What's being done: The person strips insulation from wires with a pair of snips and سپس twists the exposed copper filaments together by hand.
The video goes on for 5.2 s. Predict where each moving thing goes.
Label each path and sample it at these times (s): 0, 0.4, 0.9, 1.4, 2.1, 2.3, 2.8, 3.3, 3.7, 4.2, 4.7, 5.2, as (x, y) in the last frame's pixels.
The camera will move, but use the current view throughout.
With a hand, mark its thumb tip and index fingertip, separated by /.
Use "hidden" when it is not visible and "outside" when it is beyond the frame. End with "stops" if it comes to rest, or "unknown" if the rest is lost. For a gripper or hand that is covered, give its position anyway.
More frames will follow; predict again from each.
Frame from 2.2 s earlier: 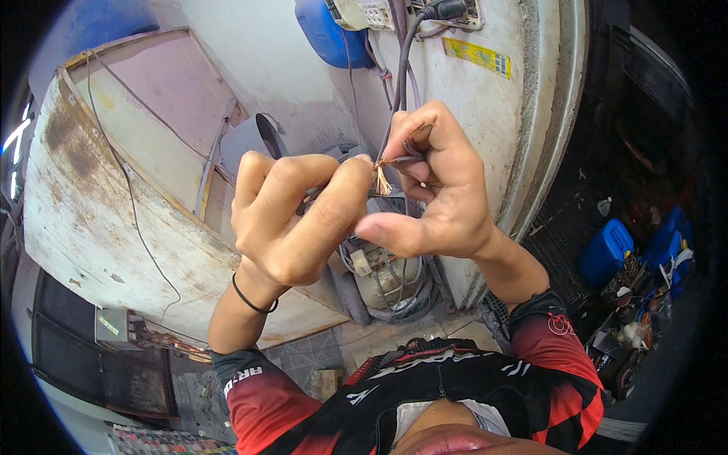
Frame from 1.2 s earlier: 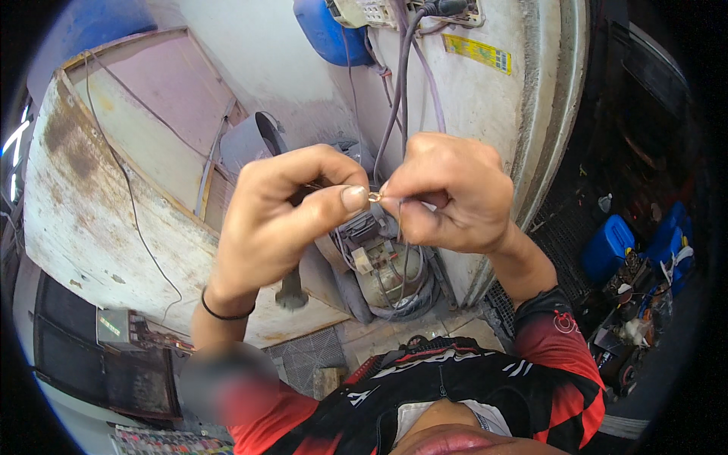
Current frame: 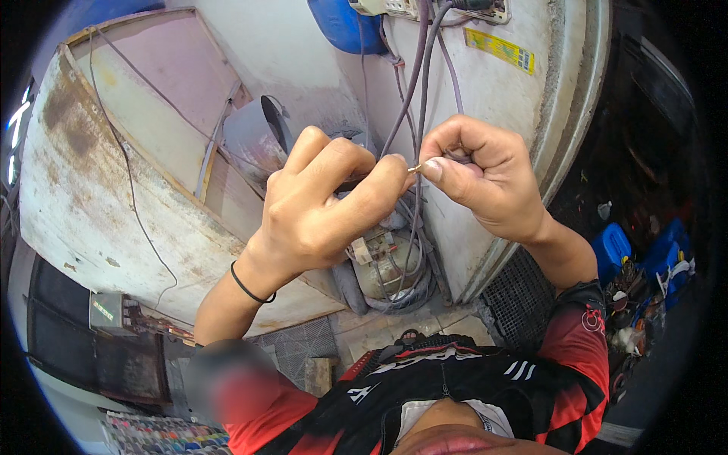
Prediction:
purple-gray cable with stripped copper ends: (457, 158) (492, 117) (443, 176) (441, 181) (447, 163) (445, 163) (444, 176) (453, 114) (459, 115) (440, 176) (443, 178) (454, 183)
short gray-green cord with plug: (347, 188) (346, 180) (403, 182) (396, 188) (349, 179) (361, 183) (350, 187) (416, 189) (420, 192) (413, 196) (374, 217) (408, 198)
left hand: (386, 180)/(396, 164) (392, 185)/(390, 182) (373, 194)/(382, 179) (353, 199)/(374, 190) (390, 180)/(382, 176) (387, 182)/(385, 167) (386, 187)/(394, 172) (384, 185)/(404, 178) (384, 205)/(410, 193) (375, 199)/(396, 196) (380, 198)/(409, 222) (393, 199)/(400, 185)
right hand: (429, 166)/(421, 165) (431, 178)/(429, 173) (433, 194)/(420, 168) (422, 200)/(405, 179) (430, 177)/(428, 157) (431, 181)/(427, 161) (424, 186)/(416, 168) (432, 168)/(414, 177) (437, 169)/(418, 180) (434, 184)/(421, 183) (432, 194)/(418, 188) (436, 201)/(434, 181)

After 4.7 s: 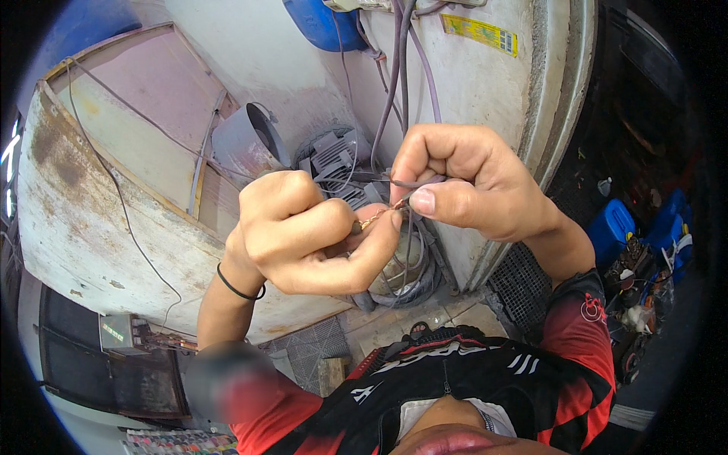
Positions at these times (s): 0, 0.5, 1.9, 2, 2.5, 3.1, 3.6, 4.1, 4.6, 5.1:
purple-gray cable with stripped copper ends: (423, 182) (436, 186) (428, 198) (428, 198) (474, 121) (442, 202) (439, 142) (493, 115) (446, 189) (453, 200)
short gray-green cord with plug: (355, 229) (388, 206) (235, 188) (235, 189) (316, 215) (359, 231) (361, 236) (333, 235) (397, 207) (401, 205)
left hand: (362, 206)/(391, 231) (374, 206)/(376, 195) (353, 205)/(370, 221) (351, 206)/(376, 224) (377, 231)/(368, 222) (362, 214)/(385, 221) (357, 218)/(378, 242) (397, 236)/(395, 228) (362, 205)/(377, 182) (374, 210)/(373, 195)
right hand: (412, 201)/(397, 195) (419, 206)/(414, 186) (400, 236)/(371, 194) (399, 230)/(376, 200) (415, 225)/(409, 217) (414, 221)/(412, 206) (408, 239)/(415, 222) (425, 227)/(415, 214) (416, 204)/(410, 195) (424, 210)/(417, 194)

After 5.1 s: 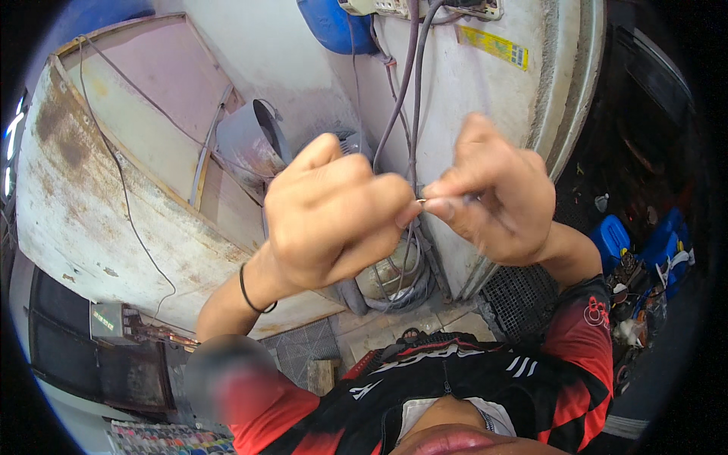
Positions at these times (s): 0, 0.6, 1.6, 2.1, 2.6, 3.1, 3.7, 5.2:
purple-gray cable with stripped copper ends: (469, 198) (507, 112) (463, 120) (521, 123) (530, 120) (529, 118) (535, 118) (467, 189)
short gray-green cord with plug: (417, 201) (367, 210) (385, 206) (349, 208) (381, 219) (415, 239) (419, 249) hidden
left hand: (390, 205)/(392, 190) (397, 200)/(381, 194) (374, 191)/(410, 204) (408, 222)/(408, 197) (380, 231)/(384, 202) (386, 253)/(395, 240) (395, 261)/(407, 254) (378, 229)/(408, 214)
right hand: (441, 206)/(435, 191) (428, 207)/(426, 177) (426, 191)/(427, 194) (435, 211)/(425, 194) (449, 220)/(438, 211) (448, 231)/(454, 244) (443, 226)/(453, 243) (434, 242)/(426, 216)

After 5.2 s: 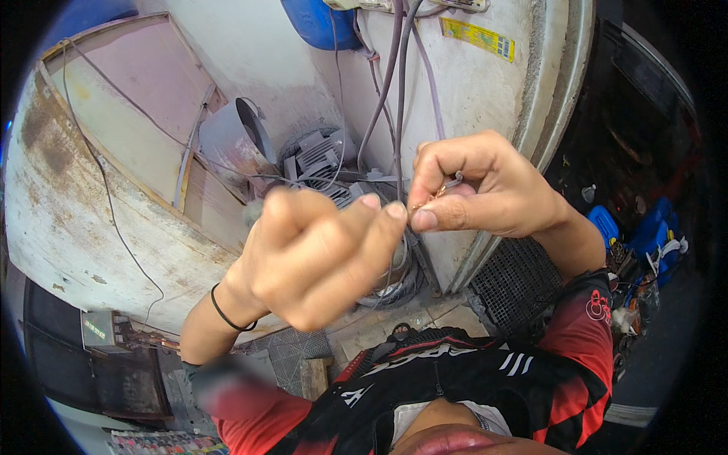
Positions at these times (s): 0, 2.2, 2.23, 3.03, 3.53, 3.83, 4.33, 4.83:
purple-gray cable with stripped copper ends: (454, 182) (432, 108) (430, 110) (423, 112) (441, 156) (437, 117) (430, 144) (436, 107)
short gray-green cord with plug: hidden (397, 172) (400, 168) (382, 176) (359, 171) (361, 181) (340, 171) (332, 184)
left hand: (363, 226)/(393, 209) (361, 184)/(387, 169) (363, 180)/(385, 164) (361, 191)/(388, 176) (366, 177)/(369, 159) (371, 187)/(374, 166) (345, 173)/(353, 152) (339, 184)/(345, 167)
right hand: (421, 238)/(412, 210) (420, 176)/(409, 162) (419, 175)/(410, 157) (418, 174)/(411, 169) (419, 173)/(416, 141) (420, 174)/(421, 159) (414, 158)/(412, 141) (419, 166)/(416, 159)

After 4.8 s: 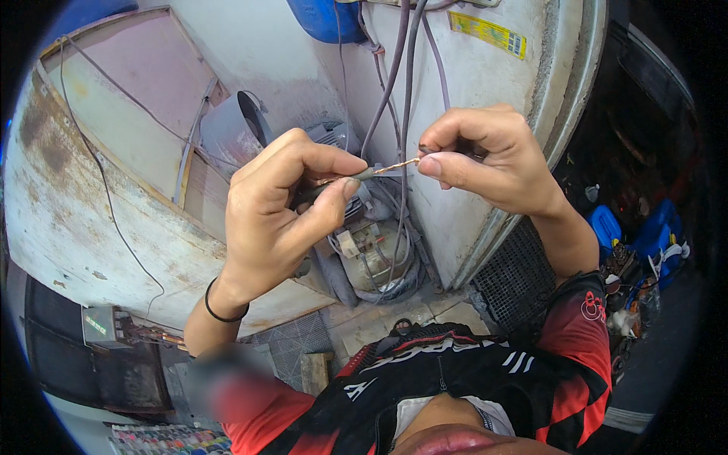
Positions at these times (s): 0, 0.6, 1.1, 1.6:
purple-gray cable with stripped copper ends: (446, 105) (447, 111) (446, 180) (446, 129)
short gray-green cord with plug: (336, 183) (335, 191) (347, 208) (360, 207)
left hand: (343, 183)/(349, 165) (344, 194)/(348, 177) (357, 211)/(357, 193) (380, 214)/(386, 191)
right hand: (427, 166)/(423, 159) (430, 174)/(432, 166) (428, 190)/(424, 170) (426, 198)/(425, 187)

